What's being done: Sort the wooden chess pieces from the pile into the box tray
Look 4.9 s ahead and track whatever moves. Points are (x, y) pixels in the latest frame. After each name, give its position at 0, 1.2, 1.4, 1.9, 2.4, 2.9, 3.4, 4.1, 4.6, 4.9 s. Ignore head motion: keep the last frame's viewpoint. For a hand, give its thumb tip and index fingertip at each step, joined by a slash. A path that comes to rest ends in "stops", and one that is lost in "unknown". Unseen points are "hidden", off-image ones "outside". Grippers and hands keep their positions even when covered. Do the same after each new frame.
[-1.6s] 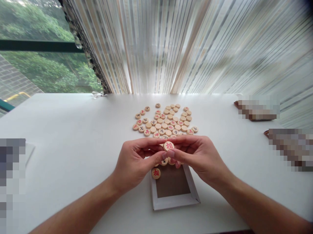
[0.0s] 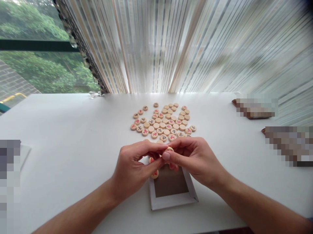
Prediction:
wooden chess piece with red 相 character: (169, 152) (170, 152) (170, 152) (166, 152) (165, 149) (165, 145) (165, 146) (165, 149) (169, 155) (167, 156)
left hand: (168, 158)/(169, 149) (168, 159)/(168, 150) (168, 160)/(169, 149) (169, 160)/(170, 148) (165, 156)/(165, 142) (163, 153)/(162, 141) (164, 154)/(163, 142) (168, 158)/(168, 144) (169, 161)/(172, 151) (170, 163)/(171, 152)
right hand: (161, 163)/(162, 155) (162, 166)/(160, 152) (162, 165)/(160, 151) (163, 158)/(158, 153) (166, 152)/(159, 141) (167, 152)/(164, 139) (166, 155)/(162, 139) (163, 156)/(166, 159) (160, 168)/(169, 161) (163, 160)/(171, 162)

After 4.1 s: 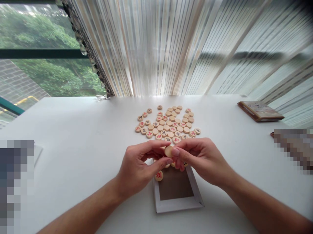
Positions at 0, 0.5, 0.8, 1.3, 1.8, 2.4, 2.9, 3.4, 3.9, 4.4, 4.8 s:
wooden chess piece with red 相 character: (170, 151) (174, 157) (172, 158) (172, 156) (173, 158) (173, 158) (173, 154) (170, 154) (172, 158) (169, 163) (162, 175)
left hand: (173, 160)/(173, 146) (174, 163)/(177, 153) (175, 166)/(176, 155) (173, 164)/(173, 150) (174, 164)/(174, 154) (176, 165)/(175, 154) (175, 166)/(173, 150) (165, 156)/(171, 155) (167, 156)/(175, 160) (154, 143)/(161, 140) (154, 143)/(160, 141)
right hand: (169, 158)/(171, 161) (165, 170)/(174, 163) (168, 162)/(176, 165) (169, 173)/(172, 158) (168, 170)/(172, 159) (168, 167)/(172, 160) (170, 164)/(172, 159) (171, 160)/(168, 152) (170, 163)/(171, 159) (172, 167)/(171, 165) (165, 177)/(165, 178)

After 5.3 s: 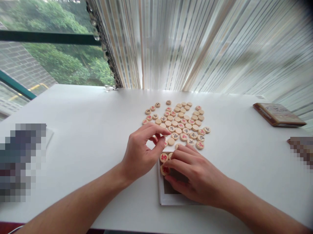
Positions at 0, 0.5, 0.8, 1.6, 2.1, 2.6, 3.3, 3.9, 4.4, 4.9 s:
left hand: (163, 138)/(170, 136) (162, 138)/(171, 136) (163, 138)/(171, 136) (153, 124)/(156, 121) (150, 123)/(154, 121) (151, 123)/(154, 121) (151, 123)/(154, 122) (151, 123)/(154, 122) (145, 116)/(146, 114) (144, 117)/(144, 114)
right hand: (168, 172)/(166, 174) (166, 171)/(165, 172) (167, 172)/(165, 173) (191, 139)/(193, 150) (193, 128)/(195, 139) (194, 127)/(196, 139) (194, 127)/(195, 138) (194, 125)/(194, 137) (194, 125)/(194, 136) (196, 122)/(195, 132)

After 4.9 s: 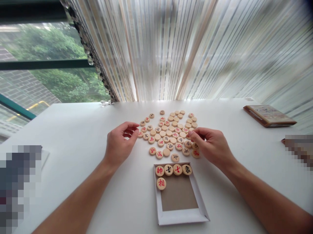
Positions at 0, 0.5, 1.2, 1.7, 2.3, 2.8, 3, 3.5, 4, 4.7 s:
left hand: (139, 130)/(139, 127) (145, 135)/(146, 131) (151, 140)/(151, 139) (152, 140)/(152, 140) (151, 140)/(152, 140) (152, 130)/(152, 128) (155, 119)/(156, 118) (179, 111)/(177, 106) (176, 110)/(178, 110) (176, 111)/(177, 112)
right hand: (189, 131)/(189, 141) (187, 133)/(188, 141) (195, 127)/(194, 131) (186, 137)/(185, 138) (191, 130)/(190, 134) (200, 119)/(198, 120) (195, 113)/(194, 114) (180, 111)/(180, 108) (181, 111)/(181, 111) (186, 110)/(182, 111)

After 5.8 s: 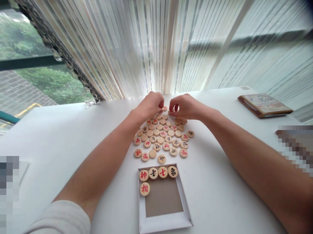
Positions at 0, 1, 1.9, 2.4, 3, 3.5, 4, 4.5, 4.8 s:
wooden chess piece with black 馬 character: hidden hidden hidden hidden (155, 106) (149, 144) (158, 163) (162, 165) (163, 168)
left hand: (161, 112)/(163, 111) (160, 114)/(161, 114) (158, 119)/(158, 118) (160, 113)/(160, 113) (157, 107)/(152, 105) (154, 151)/(151, 142) (157, 169)/(159, 164) (161, 169)/(166, 164) (162, 172)/(168, 169)
right hand: (172, 113)/(170, 113) (173, 115)/(170, 116) (166, 117)/(166, 117) (167, 111)/(167, 113) (154, 107)/(155, 114) (145, 148)/(154, 158) (157, 168)/(160, 174) (154, 177)/(159, 171) (153, 179)/(160, 171)

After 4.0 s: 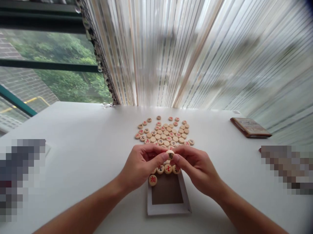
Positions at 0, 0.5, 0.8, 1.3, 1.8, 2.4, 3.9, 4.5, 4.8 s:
left hand: (172, 156)/(171, 155) (173, 158)/(177, 155) (174, 161)/(179, 158) (176, 160)/(177, 158) (175, 155)/(178, 152) (175, 158)/(180, 149) (174, 155)/(176, 150) (180, 161)/(180, 149) (177, 163)/(180, 151)
right hand: (172, 156)/(171, 164) (171, 160)/(172, 160) (170, 162)/(173, 160) (171, 163)/(173, 160) (175, 157)/(172, 159) (173, 156)/(171, 160) (173, 157)/(166, 156) (172, 161)/(166, 149) (170, 171)/(168, 153)

